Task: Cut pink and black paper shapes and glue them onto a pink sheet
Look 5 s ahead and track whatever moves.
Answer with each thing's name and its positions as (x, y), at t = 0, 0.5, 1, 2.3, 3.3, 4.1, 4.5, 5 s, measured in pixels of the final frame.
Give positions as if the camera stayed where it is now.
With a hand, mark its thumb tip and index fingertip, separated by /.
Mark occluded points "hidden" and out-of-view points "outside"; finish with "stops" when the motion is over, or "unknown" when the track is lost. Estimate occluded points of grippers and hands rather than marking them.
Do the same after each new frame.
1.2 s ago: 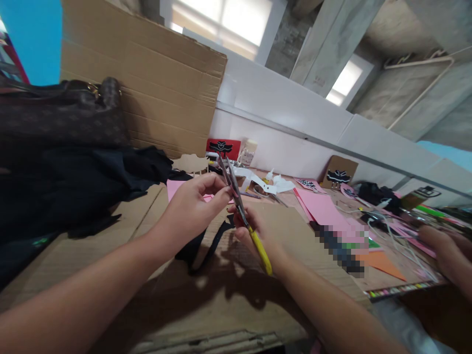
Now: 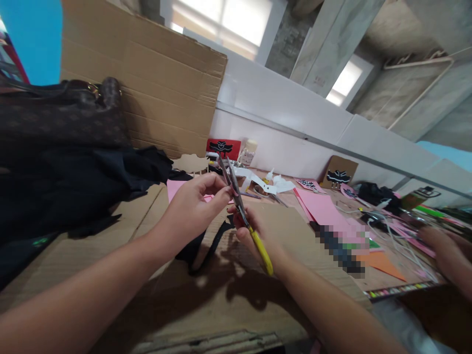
scissors with red and yellow handles: (244, 214) (244, 214) (244, 215) (245, 215) (246, 215) (245, 215) (245, 216) (262, 202)
right hand: (234, 229)/(228, 214) (232, 229)/(228, 214) (233, 228)/(227, 215) (236, 228)/(228, 214) (236, 231)/(228, 213) (234, 228)/(228, 215) (232, 226)/(227, 214) (254, 209)/(257, 198)

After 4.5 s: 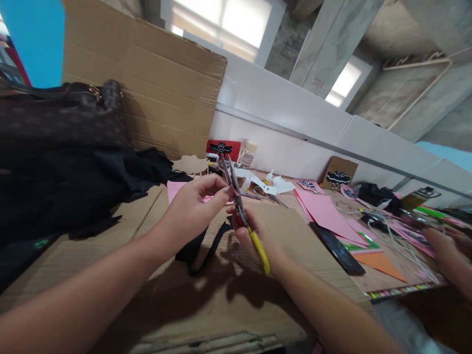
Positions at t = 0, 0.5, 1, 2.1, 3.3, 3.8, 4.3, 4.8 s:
scissors with red and yellow handles: (244, 216) (262, 202) (254, 213) (247, 221) stops
right hand: (231, 227)/(227, 215) (253, 210)/(257, 199) (246, 224)/(237, 211) (236, 241)/(229, 218) stops

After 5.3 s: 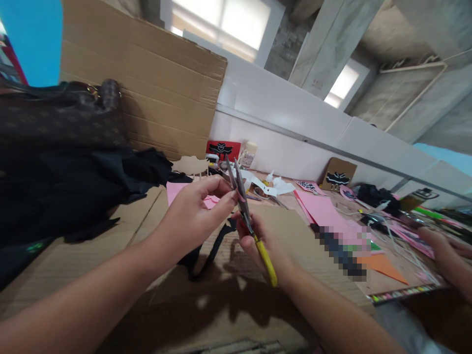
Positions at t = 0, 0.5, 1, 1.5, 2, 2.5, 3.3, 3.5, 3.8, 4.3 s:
scissors with red and yellow handles: (249, 223) (255, 217) (283, 220) (291, 221) (303, 223) stops
tiny pink and black paper piece: (237, 194) (237, 191) (237, 201) (216, 203) (200, 205) (187, 207) (181, 202) hidden hidden hidden
black sheet with a thin cut strip: (192, 260) (192, 260) (192, 260) (181, 225) (149, 245) stops
left hand: (239, 193)/(237, 204) (238, 190)/(234, 203) (241, 205)/(236, 214) (195, 246)/(191, 251) (199, 198)/(192, 198) (202, 209)/(195, 214) (196, 202)/(192, 204) unknown
right hand: (240, 241)/(231, 220) (236, 224)/(237, 211) unknown

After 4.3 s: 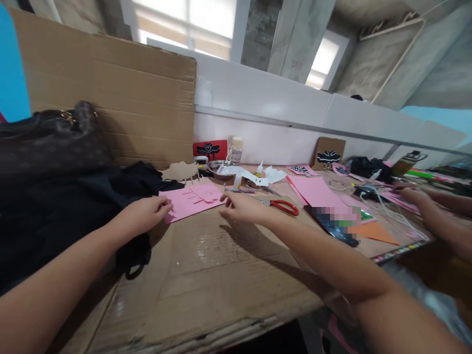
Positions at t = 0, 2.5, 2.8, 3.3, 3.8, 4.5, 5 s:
tiny pink and black paper piece: hidden hidden (178, 213) (221, 227) (212, 228) (211, 243) (198, 213)
pink rectangular sheet: (191, 202) (229, 219) (228, 245) (235, 257) (235, 256) (235, 256) (220, 213)
pink cutout shape with three legs: (204, 194) (174, 212) (168, 212) (158, 212) stops
left hand: (174, 205)/(171, 209) (175, 212)/(176, 215) (191, 210)/(188, 213) (217, 226)/(219, 232) (209, 226)/(210, 232) (212, 242)/(208, 248) (199, 212)/(197, 218)
right hand: (219, 212)/(220, 202) (256, 216)/(256, 209) (259, 244)/(254, 219) (235, 318)/(215, 259) (239, 343)/(209, 277) (226, 328)/(209, 264) (220, 290)/(211, 240)

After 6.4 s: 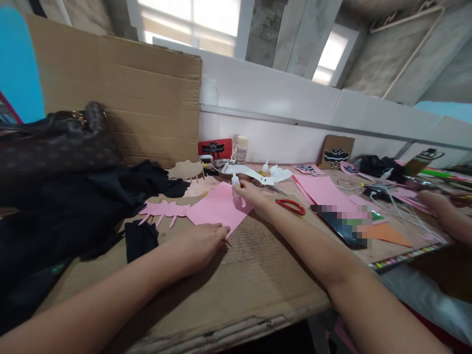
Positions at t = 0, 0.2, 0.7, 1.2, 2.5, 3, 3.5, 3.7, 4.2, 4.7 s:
small white glue bottle: (236, 183) (238, 182) (261, 187) (262, 183) (218, 180) stops
yellow glue stick: hidden hidden hidden hidden hidden hidden (252, 166) (261, 148) (255, 181) (267, 181)
right hand: (230, 189)/(232, 187) (234, 184)/(238, 190) (249, 194)/(251, 192) (249, 183)/(254, 188) (254, 163)/(257, 160) (247, 174)/(248, 170) (247, 169)/(250, 166) (257, 149)/(258, 145) (250, 162)/(243, 175) (260, 178)/(258, 182)

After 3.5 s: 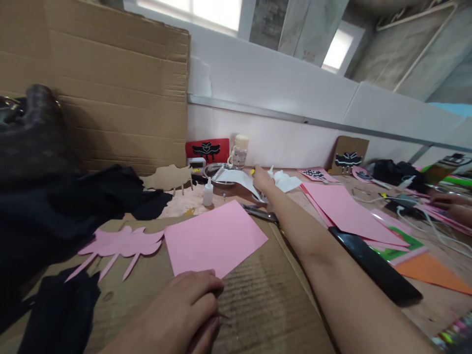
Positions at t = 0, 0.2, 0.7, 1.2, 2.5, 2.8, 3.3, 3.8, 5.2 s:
yellow glue stick: (253, 172) (265, 151) (258, 201) (274, 196) (190, 292) (197, 275) (198, 270) (205, 272) (222, 291)
left hand: (209, 311)/(218, 318) (212, 314)/(220, 325) (211, 307)/(216, 315) (209, 309)/(216, 312) (194, 339)/outside (198, 320)/(212, 322) (200, 307)/(207, 308) (207, 318)/(215, 318) (214, 322)/(217, 325)
right hand: (247, 176)/(250, 171) (259, 153)/(261, 147) (251, 173)/(241, 190) (264, 193)/(261, 197) (209, 331)/(190, 252) (205, 319)/(204, 242) (221, 295)/(210, 239) (202, 314)/(211, 255) outside/(199, 289)

